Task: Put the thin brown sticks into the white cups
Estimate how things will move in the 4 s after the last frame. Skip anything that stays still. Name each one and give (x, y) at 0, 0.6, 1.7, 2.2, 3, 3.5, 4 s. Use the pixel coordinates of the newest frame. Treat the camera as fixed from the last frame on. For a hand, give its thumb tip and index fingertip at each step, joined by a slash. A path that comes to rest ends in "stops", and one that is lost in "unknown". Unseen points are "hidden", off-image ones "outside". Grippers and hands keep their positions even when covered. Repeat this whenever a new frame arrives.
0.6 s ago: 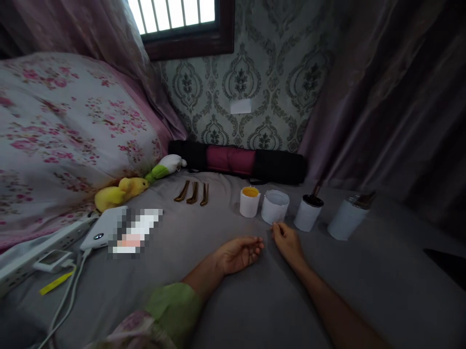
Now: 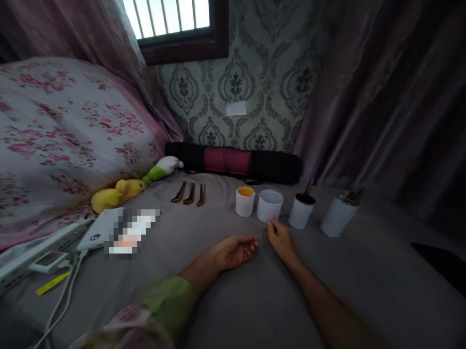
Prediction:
left hand: (254, 238)/(257, 239) (238, 223)/(239, 223) unknown

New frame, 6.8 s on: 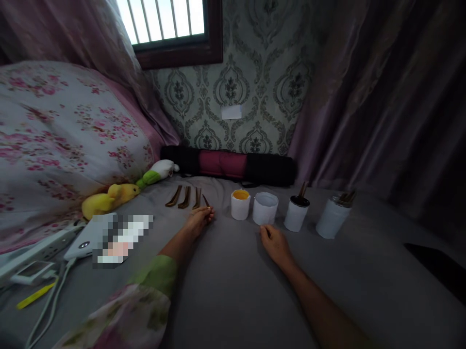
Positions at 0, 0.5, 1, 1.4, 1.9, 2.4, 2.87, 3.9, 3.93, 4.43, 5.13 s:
thin brown stick: (207, 203) (216, 207) (222, 212) (221, 213) (221, 209) (224, 204) (234, 202) (256, 220) (257, 220) (260, 223) (259, 225)
left hand: (211, 210)/(213, 208) (222, 216)/(223, 214) (231, 224)/(233, 221) (232, 223)/(234, 222) (233, 223)/(236, 223) (233, 227)/(238, 226) (236, 231)/(240, 229) (237, 241)/(246, 235) (237, 241)/(245, 235) (237, 241)/(242, 236) (238, 241)/(243, 240)
right hand: (262, 227)/(260, 235) (262, 227)/(260, 236) (261, 227)/(259, 235) (261, 227)/(260, 236) (261, 227)/(259, 236) (261, 227)/(259, 236) (261, 228)/(257, 234) (260, 229)/(255, 227) stops

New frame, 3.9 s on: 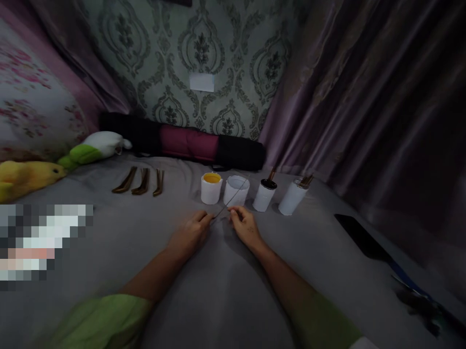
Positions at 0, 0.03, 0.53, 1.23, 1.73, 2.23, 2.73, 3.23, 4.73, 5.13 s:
thin brown stick: (229, 203) (229, 203) (232, 206) (231, 208) (230, 209) (233, 209) (242, 200) (243, 200) (241, 210) (245, 208)
left hand: (209, 226)/(217, 218) (208, 226)/(217, 219) (208, 226)/(213, 220) (209, 226)/(214, 223) (211, 224)/(218, 223) (215, 227)/(222, 224) (221, 231)/(225, 223) (223, 231)/(227, 225) stops
right hand: (232, 211)/(227, 210) (232, 212)/(227, 210) (226, 213)/(224, 210) (227, 211)/(224, 212) (229, 209)/(226, 211) (231, 208)/(228, 210) (233, 207)/(231, 208) (235, 208)/(231, 211) (259, 188)/(253, 192) (268, 185)/(262, 189)

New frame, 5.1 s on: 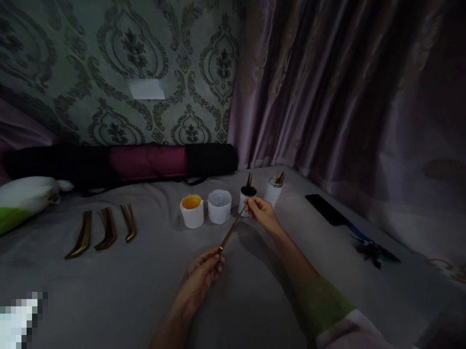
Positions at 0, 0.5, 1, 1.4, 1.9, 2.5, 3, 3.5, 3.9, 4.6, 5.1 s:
thin brown stick: (233, 228) (233, 227) (234, 223) (249, 204) (262, 187) (265, 175) (262, 178) (258, 181) (255, 183) stops
left hand: (220, 255)/(220, 250) (219, 255)/(218, 248) (212, 254)/(215, 248) (208, 254)/(211, 247) stops
right hand: (249, 199)/(244, 202) (250, 199)/(245, 203) (254, 196)/(250, 201) (273, 180)/(269, 185) (290, 163)/(285, 168) (288, 152)/(281, 156) (279, 155)/(273, 159) (268, 162)/(263, 166) (262, 166)/(257, 171) (257, 171)/(254, 176) (256, 173)/(254, 181)

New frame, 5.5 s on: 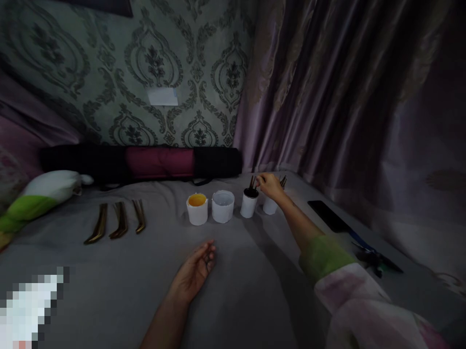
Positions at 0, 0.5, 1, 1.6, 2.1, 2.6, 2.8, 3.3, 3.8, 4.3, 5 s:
right hand: (258, 178)/(256, 183) (257, 178)/(255, 183) (258, 181)/(253, 185) (259, 182)/(254, 184) (259, 179)/(255, 180) (261, 175)/(258, 177) (259, 177)/(256, 179) (245, 195)/(245, 199) (223, 219)/(225, 226) (220, 227)/(221, 235) (220, 229)/(220, 236)

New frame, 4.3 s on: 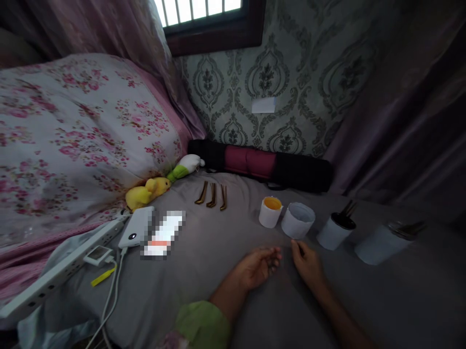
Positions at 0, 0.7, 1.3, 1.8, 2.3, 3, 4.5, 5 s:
left hand: (275, 250)/(279, 250) (276, 251)/(280, 252) (248, 225)/(248, 225) (234, 212)/(232, 214) (225, 208)/(223, 207) stops

